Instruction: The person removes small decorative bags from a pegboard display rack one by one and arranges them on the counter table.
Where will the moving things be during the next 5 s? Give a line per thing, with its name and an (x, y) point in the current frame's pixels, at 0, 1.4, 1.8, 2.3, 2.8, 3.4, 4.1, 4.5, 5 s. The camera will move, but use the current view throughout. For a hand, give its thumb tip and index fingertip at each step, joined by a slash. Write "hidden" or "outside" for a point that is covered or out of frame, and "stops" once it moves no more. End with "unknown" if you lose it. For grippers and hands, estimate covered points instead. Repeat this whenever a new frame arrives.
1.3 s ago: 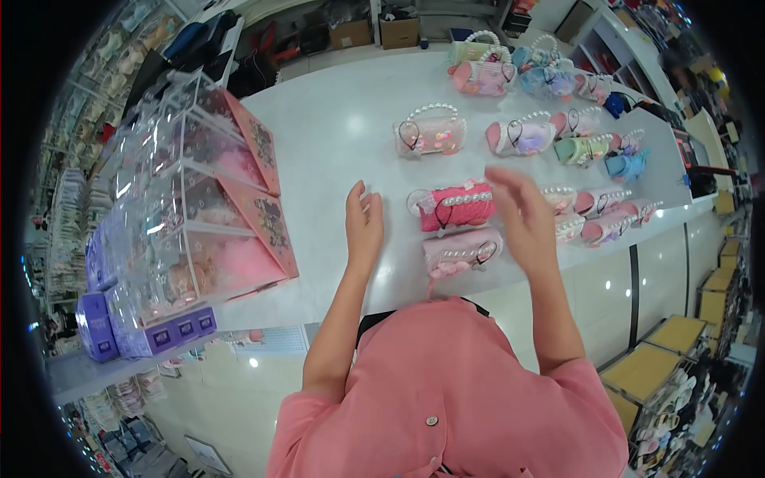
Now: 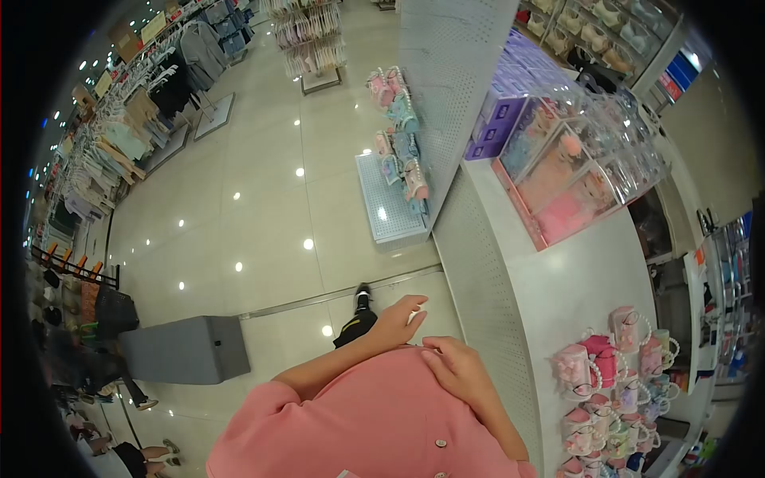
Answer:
teal bag with pearl handle: (400, 114) (380, 96) (397, 105) (365, 92) (303, 98) (278, 216) (412, 323) (532, 354) (643, 358)
left hand: (424, 316)/(425, 299) (260, 175)/(262, 173) (280, 121)/(283, 122) (303, 99)/(309, 98) (318, 109)/(326, 122) (311, 196)/(308, 219) (431, 295)/(431, 309) (525, 323)/(530, 321) (642, 323)/(633, 315)
right hand: (428, 355)/(428, 341) (377, 106)/(394, 99) (404, 102)/(412, 105) (374, 103)/(378, 104) (311, 107)/(316, 104) (268, 207)/(276, 197) (394, 335)/(417, 363) (513, 377)/(535, 390) (639, 385)/(653, 382)

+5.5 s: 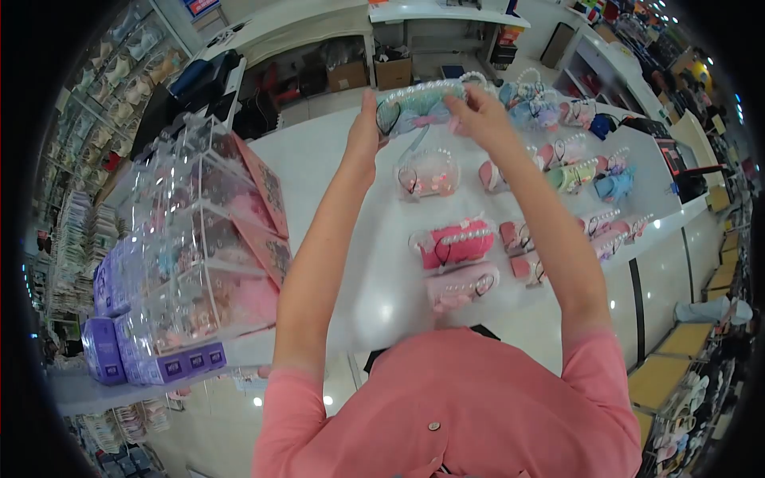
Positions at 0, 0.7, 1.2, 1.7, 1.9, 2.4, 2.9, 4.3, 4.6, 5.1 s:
teal bag with pearl handle: (417, 110) (416, 153) stops
left hand: (368, 93)/(391, 107) (384, 137)/(405, 150) (376, 144)/(392, 154) (354, 213)/(356, 209) (363, 246)/(364, 230) (390, 413)/(378, 407) (382, 464)/(373, 455) outside (191, 450)/(191, 446) (170, 395)/(167, 387)
right hand: (446, 104)/(449, 102) (435, 141)/(440, 140) (441, 136)/(448, 137) (439, 175)/(445, 150) (401, 308)/(389, 273) (437, 434)/(423, 425) outside (223, 477)/(224, 473) (198, 427)/(199, 419) (175, 402)/(178, 390)

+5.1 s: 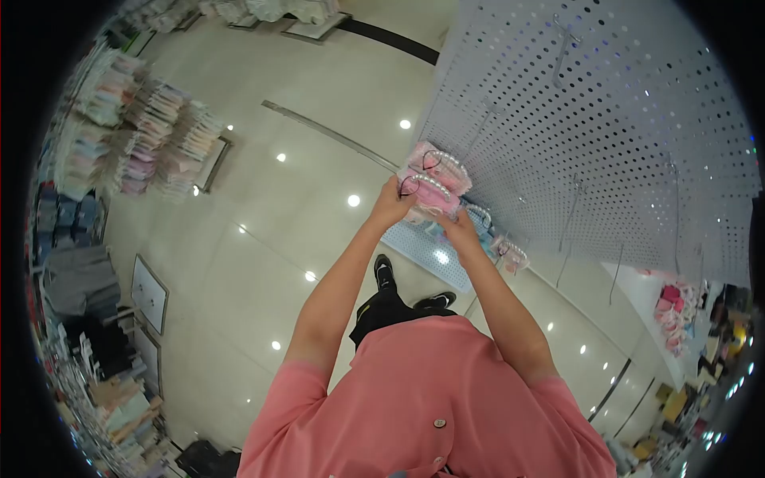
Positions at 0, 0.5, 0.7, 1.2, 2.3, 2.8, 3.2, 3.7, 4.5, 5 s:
pink bag with cream bow and pearl handle: (428, 195) (418, 236) (449, 286) (560, 385) (699, 319) (711, 246) (690, 227) (683, 226) stops
left hand: (414, 196)/(403, 178) (409, 247)/(398, 223) (438, 296)/(431, 272) (559, 402)/(566, 388) (699, 320)/(702, 310) (712, 252)/(711, 244) (693, 231)/(689, 224) (686, 231)/(678, 224) (686, 247)/(677, 240) (680, 268)/(674, 258)
right hand: (436, 217)/(444, 204) (427, 269)/(439, 247) (462, 319)/(474, 297) (561, 402)/(569, 392) (701, 339)/(704, 336) (721, 264)/(716, 261) (701, 237)/(695, 236) (695, 246)/(688, 243) (691, 253)/(683, 249) (712, 291)/(714, 284)

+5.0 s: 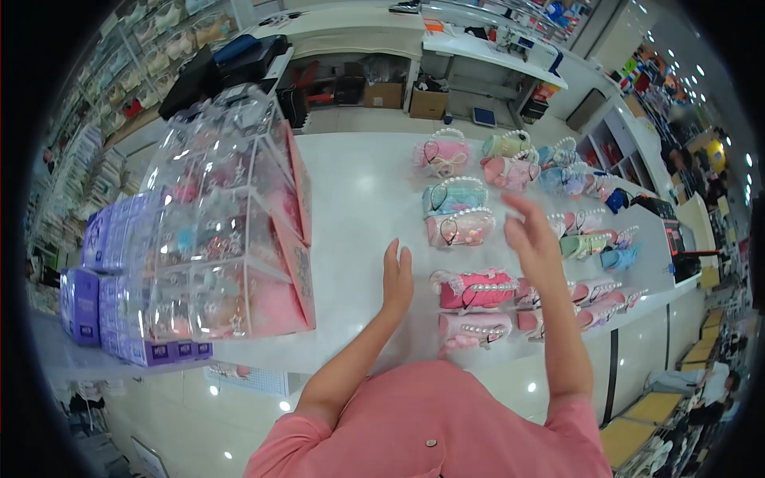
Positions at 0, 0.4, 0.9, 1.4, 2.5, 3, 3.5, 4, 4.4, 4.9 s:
light pink plaid bag with pearl handle: (143, 348) (143, 348) (143, 348) (143, 348) (143, 348) (143, 348) (141, 353) (152, 411) (195, 473) outside
left hand: (406, 250)/(397, 241) (396, 338)/(385, 316) (342, 460)/(331, 452) outside (175, 474)/(175, 470) (132, 392)/(130, 385) (131, 354)/(132, 347) (141, 409)/(141, 404) (182, 466)/(182, 463) (229, 476)/(229, 474)
right hand: (504, 225)/(507, 198) (378, 426)/(366, 411) outside outside (165, 440)/(166, 435) (146, 364)/(155, 355) (139, 360)/(145, 355) (155, 419)/(160, 413) outside outside

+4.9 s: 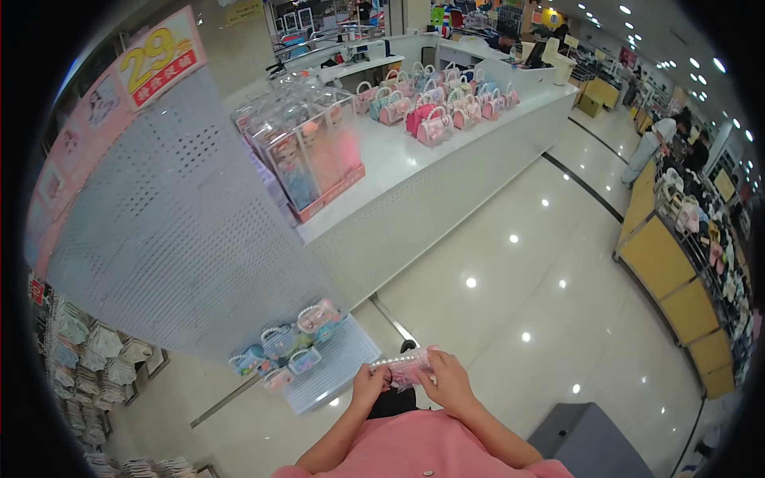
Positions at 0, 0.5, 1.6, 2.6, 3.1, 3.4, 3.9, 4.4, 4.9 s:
light pink plaid bag with pearl handle: (404, 368) (443, 232) (369, 57) (362, 90) stops
left hand: (384, 363)/(383, 371) (419, 234)/(413, 237) (354, 54)/(353, 64) (353, 89)/(348, 97) (354, 89)/(341, 96) (350, 79)/(334, 83) (432, 148)/(417, 142) (459, 206)/(442, 204) (427, 336)/(412, 340)
right hand: (420, 372)/(430, 353) (457, 224)/(463, 207) (476, 139)/(475, 138) (450, 128)/(452, 132) (452, 128)/(453, 131) (453, 126)/(453, 127) (476, 148)/(470, 147) (482, 194)/(471, 194) (429, 295)/(419, 293)

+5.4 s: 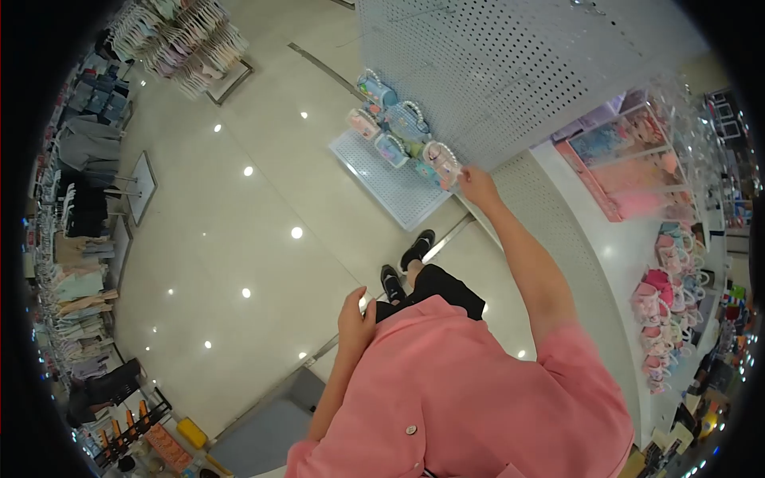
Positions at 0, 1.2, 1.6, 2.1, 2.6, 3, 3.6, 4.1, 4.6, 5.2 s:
pale pink cylindrical bag with purple decoration: (442, 164) (392, 219) (413, 246) (508, 299) (564, 304) (607, 281) (615, 259) (612, 246) (609, 245) (611, 236)
left hand: (372, 301)/(362, 288) (354, 212)/(356, 191) (424, 251)/(435, 238) (526, 304)/(528, 299) (594, 311)/(598, 309) (633, 279)/(638, 277) (644, 266)/(645, 241) (641, 258)/(635, 241) (634, 259)/(630, 241) (626, 254)/(619, 231)
right hand: (459, 176)/(463, 171) (405, 216)/(405, 207) (443, 259)/(446, 254) (560, 349)/(577, 341) (592, 353)/(603, 348) (640, 312)/(645, 311) (642, 282)/(650, 281) (638, 275)/(649, 269) (637, 281)/(647, 274) (638, 286)/(648, 283)

